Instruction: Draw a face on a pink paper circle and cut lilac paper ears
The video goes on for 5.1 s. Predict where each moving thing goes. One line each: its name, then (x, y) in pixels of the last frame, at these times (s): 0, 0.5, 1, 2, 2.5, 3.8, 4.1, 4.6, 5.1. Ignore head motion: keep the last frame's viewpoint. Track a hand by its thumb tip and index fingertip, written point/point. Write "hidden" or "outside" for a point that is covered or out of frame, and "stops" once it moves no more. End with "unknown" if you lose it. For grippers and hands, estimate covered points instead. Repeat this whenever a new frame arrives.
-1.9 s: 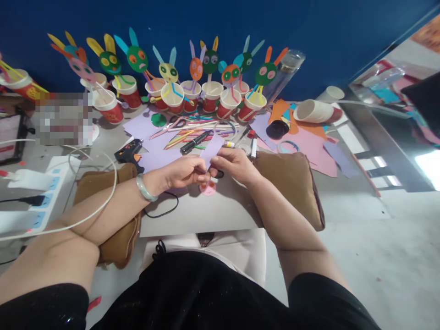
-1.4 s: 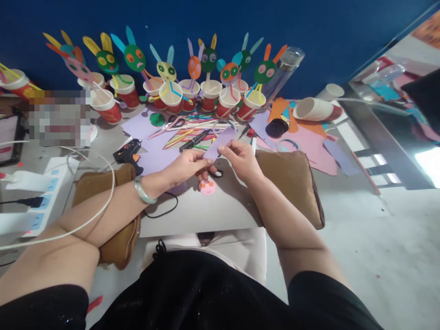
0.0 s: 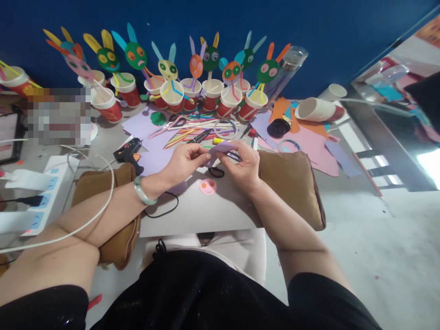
lilac paper strip: (221, 148) (213, 157) (210, 157) (212, 157) (219, 152) (221, 148) (219, 140) (220, 137) (222, 136)
left hand: (215, 156)/(209, 159) (214, 153)/(206, 161) (213, 145)/(202, 156) (216, 149)/(208, 157) (219, 152)/(214, 160) (222, 163)/(212, 160) (222, 160)/(209, 156) (215, 157)/(206, 152) (214, 155)/(203, 148)
right hand: (216, 152)/(217, 153) (215, 160)/(209, 159) (214, 159)/(205, 156) (221, 154)/(217, 150) (217, 149)/(222, 155) (221, 146)/(230, 153) (218, 149)/(224, 147) (208, 157)/(215, 164) (210, 155)/(215, 161)

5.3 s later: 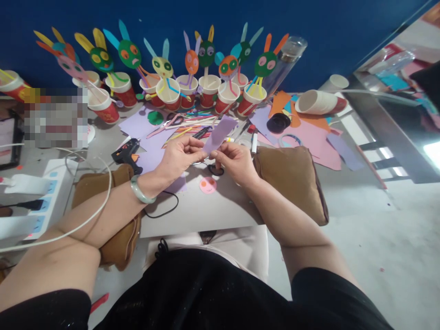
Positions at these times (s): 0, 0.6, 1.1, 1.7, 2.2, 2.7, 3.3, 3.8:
lilac paper strip: (219, 134) (211, 141) (210, 141) (210, 135) (215, 136) (218, 140) (217, 137) (211, 139)
left hand: (214, 155)/(202, 147) (212, 150)/(204, 154) (216, 149)/(203, 154) (217, 156)/(202, 159) (217, 156)/(204, 153) (213, 159)/(206, 154) (206, 157)/(203, 149) (219, 161)/(206, 153)

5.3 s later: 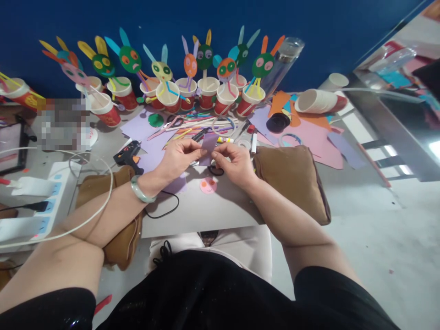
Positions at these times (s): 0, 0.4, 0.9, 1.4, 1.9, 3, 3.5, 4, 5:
lilac paper strip: (208, 147) (208, 156) (210, 162) (208, 157) (208, 159) (205, 160) (205, 160) (207, 162) (210, 154)
left hand: (212, 151)/(201, 156) (206, 152)/(206, 149) (201, 156)/(212, 157) (214, 155)/(210, 148) (216, 156)/(209, 154) (215, 151)/(203, 155) (214, 155)/(205, 155) (215, 157)/(210, 158) (212, 148)/(204, 155)
right hand: (210, 152)/(213, 157) (211, 152)/(213, 157) (213, 153)/(214, 155) (211, 153)/(213, 157) (210, 156)/(212, 157) (204, 161)/(213, 166) (203, 164)/(214, 165) (207, 166)/(214, 170) (208, 160)/(218, 163)

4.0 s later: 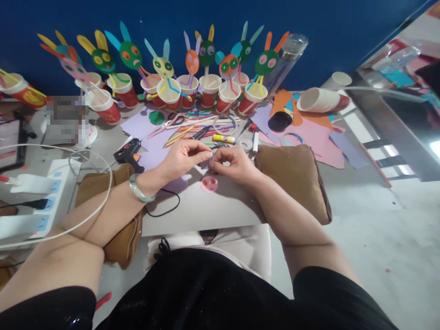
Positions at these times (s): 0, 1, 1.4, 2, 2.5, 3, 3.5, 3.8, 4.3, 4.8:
lilac paper strip: (208, 160) (211, 153) (209, 154) (210, 156) (214, 154) (212, 149) (212, 145) (212, 146) (215, 153) (210, 156)
left hand: (217, 155)/(211, 156) (214, 146)/(206, 154) (211, 147)/(207, 152) (211, 151)/(209, 153) (221, 159)/(206, 163) (219, 155)/(203, 156) (220, 153)/(204, 161) (214, 154)/(203, 160) (219, 159)/(206, 164) (211, 159)/(210, 155)
right hand: (208, 164)/(215, 168) (209, 158)/(220, 161) (208, 157)/(216, 159) (216, 147)/(218, 154) (217, 143)/(222, 151) (207, 155)/(219, 163) (208, 153)/(218, 160) (205, 157)/(217, 160) (211, 150)/(215, 153) (210, 152)/(214, 157)

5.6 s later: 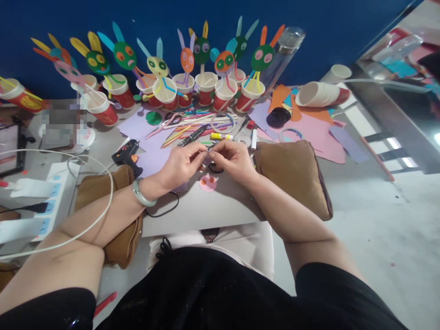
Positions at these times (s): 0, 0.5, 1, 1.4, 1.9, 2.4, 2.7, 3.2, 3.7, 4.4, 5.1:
lilac paper strip: (208, 157) (209, 157) (207, 155) (207, 154) (208, 151) (207, 147) (208, 144) (208, 155) (208, 149) (202, 141) (191, 121)
black-handled scissors: (214, 168) (214, 168) (214, 168) (214, 168) (214, 168) (214, 168) (214, 168) (214, 168) (214, 168) (214, 168) (208, 159)
left hand: (210, 153)/(207, 157) (210, 156)/(206, 163) (210, 146)/(203, 154) (219, 159)/(202, 162) (218, 158)/(203, 158) (213, 155)/(200, 152) (211, 153)/(200, 147) (218, 161)/(205, 165) (209, 141)/(199, 154) (206, 144)/(204, 150) (194, 124)/(190, 121)
right hand: (204, 154)/(212, 156) (206, 153)/(213, 157) (210, 149)/(215, 154) (210, 149)/(215, 153) (213, 146)/(217, 151) (215, 143)/(219, 149) (217, 141)/(221, 147) (209, 151)/(216, 154) (209, 153)/(216, 155) (214, 158)/(216, 159) (219, 158)/(219, 161)

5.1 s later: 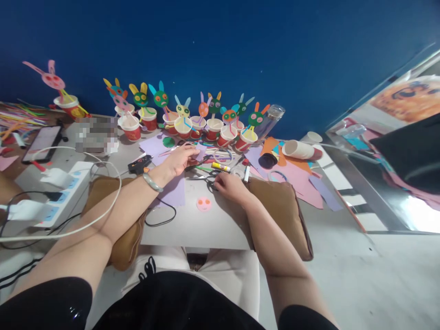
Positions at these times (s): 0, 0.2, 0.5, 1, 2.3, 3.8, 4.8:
lilac paper strip: (200, 149) (200, 150) (206, 159) (215, 167) (202, 152) (215, 167) (216, 168)
black-handled scissors: (209, 181) (217, 171) (219, 157) (208, 167) (225, 159) (215, 181) (215, 181)
left hand: (202, 152)/(199, 149) (200, 151)/(197, 152) (207, 158)/(205, 161) (217, 164)/(210, 169) (202, 152)/(195, 151) (213, 166)/(210, 168) (217, 167)/(210, 167)
right hand: (216, 183)/(216, 186) (220, 174)/(224, 178) (225, 166)/(227, 171) (206, 182)/(209, 175) (219, 171)/(223, 162) (217, 167)/(218, 173) (219, 169)/(222, 175)

